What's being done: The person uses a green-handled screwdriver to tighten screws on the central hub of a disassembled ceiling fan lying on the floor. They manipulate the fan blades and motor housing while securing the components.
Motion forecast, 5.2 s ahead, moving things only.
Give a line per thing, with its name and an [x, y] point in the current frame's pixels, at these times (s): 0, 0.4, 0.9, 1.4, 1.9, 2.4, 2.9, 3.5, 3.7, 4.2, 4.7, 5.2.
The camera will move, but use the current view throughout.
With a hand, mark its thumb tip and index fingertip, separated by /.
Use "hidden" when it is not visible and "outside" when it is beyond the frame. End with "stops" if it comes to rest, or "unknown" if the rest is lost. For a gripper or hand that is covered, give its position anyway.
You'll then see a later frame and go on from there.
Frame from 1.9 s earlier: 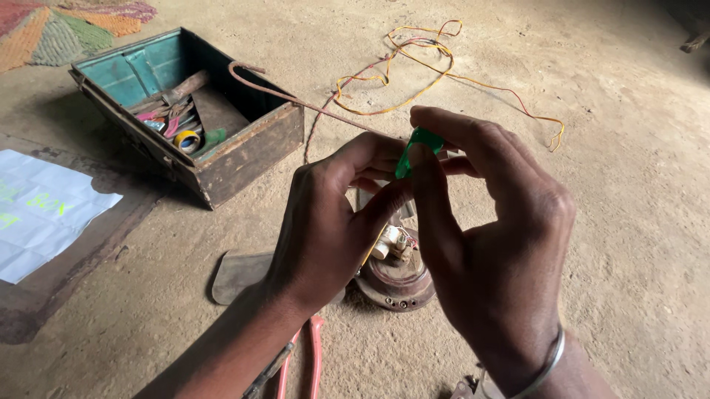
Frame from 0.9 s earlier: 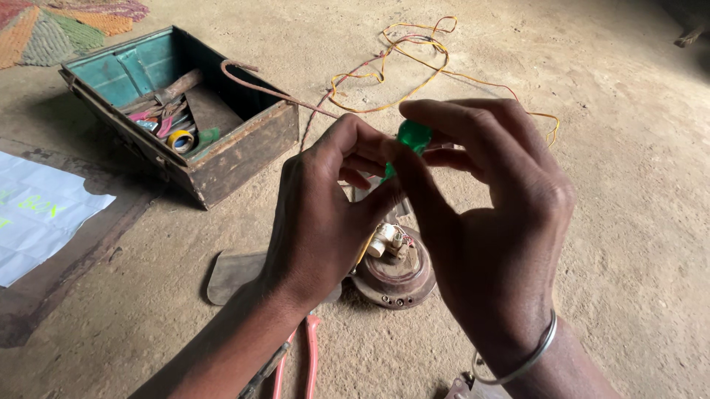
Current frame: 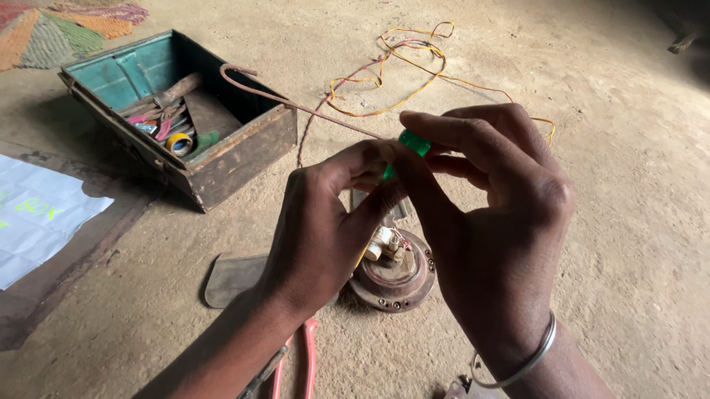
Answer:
green-handled screwdriver: [389, 172] [386, 173] [413, 151] [396, 169] [398, 171] [394, 165] [391, 170] stops
left hand: [410, 186]/[417, 157] [409, 179]/[412, 152] [410, 182]/[415, 160] [402, 183]/[409, 150] [410, 183]/[416, 156] [406, 178]/[413, 142] [412, 177]/[407, 119] [413, 174]/[410, 118] [411, 180]/[411, 118] [415, 177]/[402, 124] [410, 183]/[404, 147] [411, 178]/[405, 139]
right hand: [397, 155]/[408, 116] [393, 157]/[401, 117] [393, 158]/[405, 114] [405, 148]/[409, 107] [402, 149]/[428, 121] [402, 155]/[414, 115] [395, 146]/[413, 105] [390, 156]/[421, 133] [392, 147]/[416, 126] [396, 151]/[413, 116] [395, 155]/[411, 109] [390, 155]/[422, 110]

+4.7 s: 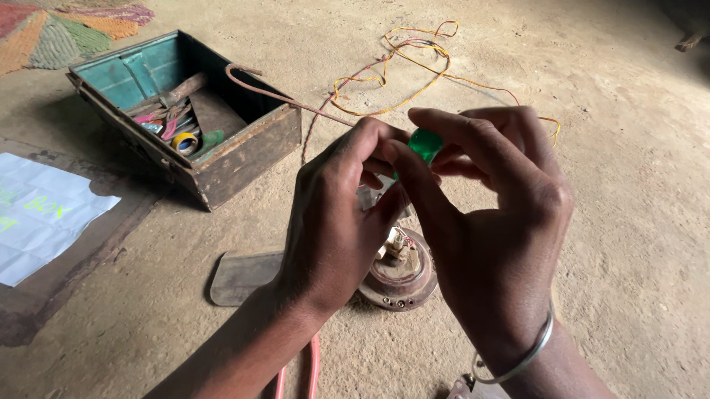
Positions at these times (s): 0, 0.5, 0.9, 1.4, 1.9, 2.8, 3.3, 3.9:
green-handled screwdriver: [397, 174] [392, 173] [394, 178] [412, 155] [397, 172] [404, 166] stops
right hand: [399, 155]/[416, 110] [395, 155]/[426, 111] [400, 158]/[429, 134] [392, 160]/[417, 119] [404, 158]/[417, 113] [409, 147]/[415, 111] [406, 149]/[418, 108] [417, 152]/[428, 103]

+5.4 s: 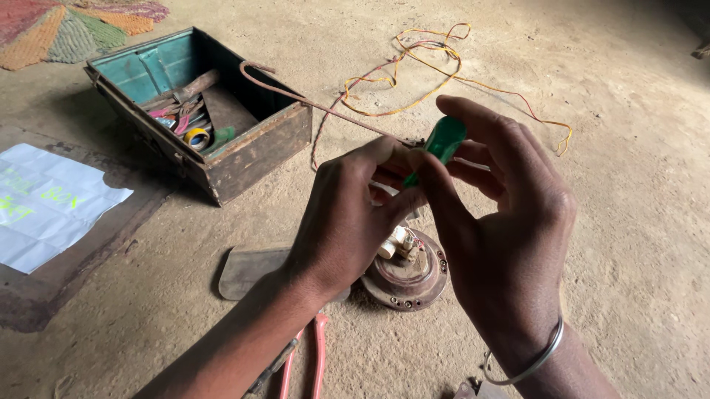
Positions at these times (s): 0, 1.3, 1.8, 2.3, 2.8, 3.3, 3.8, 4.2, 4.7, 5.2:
green-handled screwdriver: [413, 177] [423, 173] [417, 176] [422, 161] [426, 163] [409, 167] [404, 171] [407, 173] [407, 169] [423, 158]
left hand: [430, 186]/[421, 167] [441, 186]/[432, 157] [441, 183]/[422, 158] [433, 174]/[428, 153] [434, 180]/[436, 154] [425, 179]/[429, 161] [414, 185]/[417, 160] [422, 184]/[414, 152] [413, 181]/[414, 152] [416, 179]/[417, 161]
right hand: [418, 164]/[443, 105] [428, 148]/[441, 97] [422, 156]/[449, 117] [430, 149]/[443, 100] [434, 152]/[442, 107] [413, 144]/[440, 116] [413, 158]/[426, 131] [409, 156]/[423, 134] [415, 165]/[465, 117] [409, 158]/[442, 136]

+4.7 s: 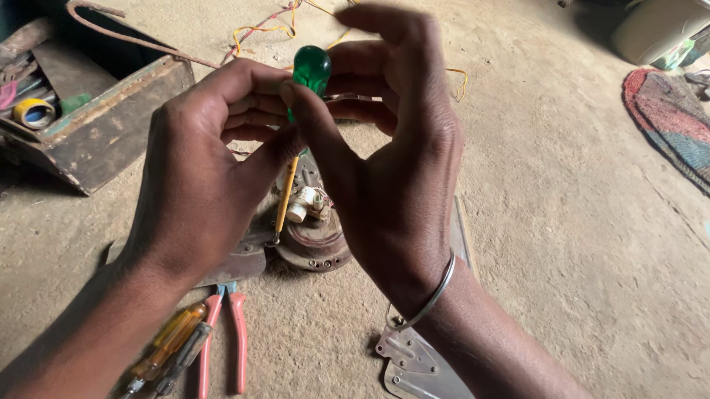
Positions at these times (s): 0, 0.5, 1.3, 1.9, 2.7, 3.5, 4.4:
green-handled screwdriver: [293, 114] [309, 98] [311, 95] [310, 106] [284, 104] [278, 140] [286, 125]
left hand: [306, 130]/[302, 95] [308, 127]/[305, 103] [308, 135]/[305, 113] [301, 155]/[300, 114] [293, 129]/[300, 100] [285, 130]/[290, 112] [298, 150]/[298, 121]
right hand: [296, 106]/[346, 39] [288, 98]/[323, 66] [291, 96]/[298, 66] [301, 115]/[301, 75] [303, 108]/[309, 57] [290, 107]/[293, 80] [277, 95]/[305, 53]

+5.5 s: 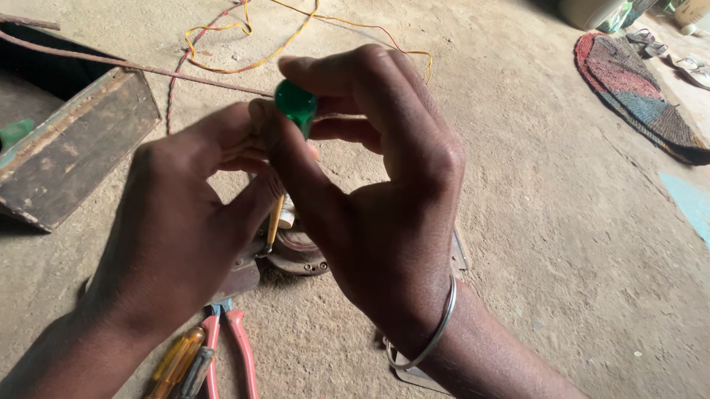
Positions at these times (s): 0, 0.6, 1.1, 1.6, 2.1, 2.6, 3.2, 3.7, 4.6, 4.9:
green-handled screwdriver: [297, 127] [287, 118] [288, 127] [300, 118] [296, 121] [284, 153] [298, 132] [296, 134] [303, 152] [291, 144]
left hand: [293, 174]/[294, 134] [295, 165]/[293, 134] [288, 160]/[283, 132] [292, 162]/[287, 135] [293, 174]/[299, 145] [294, 177]/[297, 140] [289, 169]/[289, 144] [289, 179]/[292, 147] [274, 266]/[267, 245] [272, 256]/[266, 247]
right hand: [256, 112]/[288, 85] [268, 127]/[287, 68] [261, 129]/[284, 62] [293, 134]/[277, 59] [283, 129]/[290, 57] [294, 127]/[284, 54] [288, 134]/[277, 53] [264, 140]/[291, 55] [295, 127]/[318, 86] [271, 145]/[294, 111]

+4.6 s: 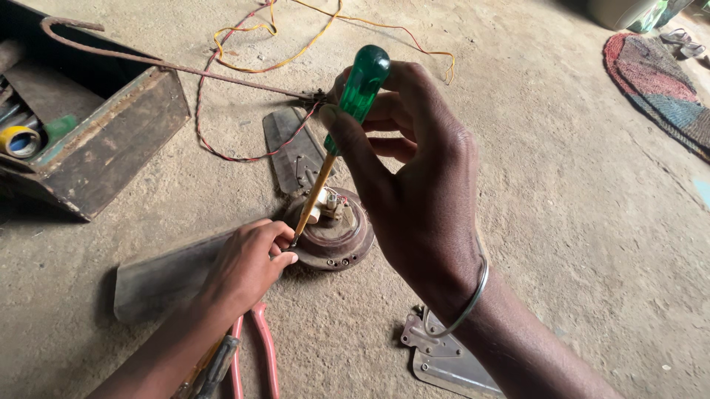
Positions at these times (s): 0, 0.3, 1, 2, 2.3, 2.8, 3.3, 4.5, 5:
green-handled screwdriver: [334, 144] [323, 136] [335, 117] [357, 117] [343, 149] [337, 175] [304, 150] [384, 244] [371, 278]
small metal screw: [292, 247] [292, 246] [283, 233] [277, 217] [292, 192] hidden hidden hidden hidden
left hand: [294, 259]/[288, 239] [292, 249]/[288, 240] [285, 242]/[280, 236] [272, 213]/[276, 208] [282, 188]/[291, 188] [276, 154]/[297, 154] [260, 162]/[274, 153] [346, 266]/[354, 265] [343, 299]/[348, 303]
right hand: [327, 119]/[351, 79] [304, 136]/[326, 104] [325, 108]/[339, 86] [345, 91]/[357, 68] [329, 102]/[333, 93] [306, 117]/[307, 124] [271, 143]/[283, 134] [361, 279]/[368, 270] [353, 313]/[362, 303]

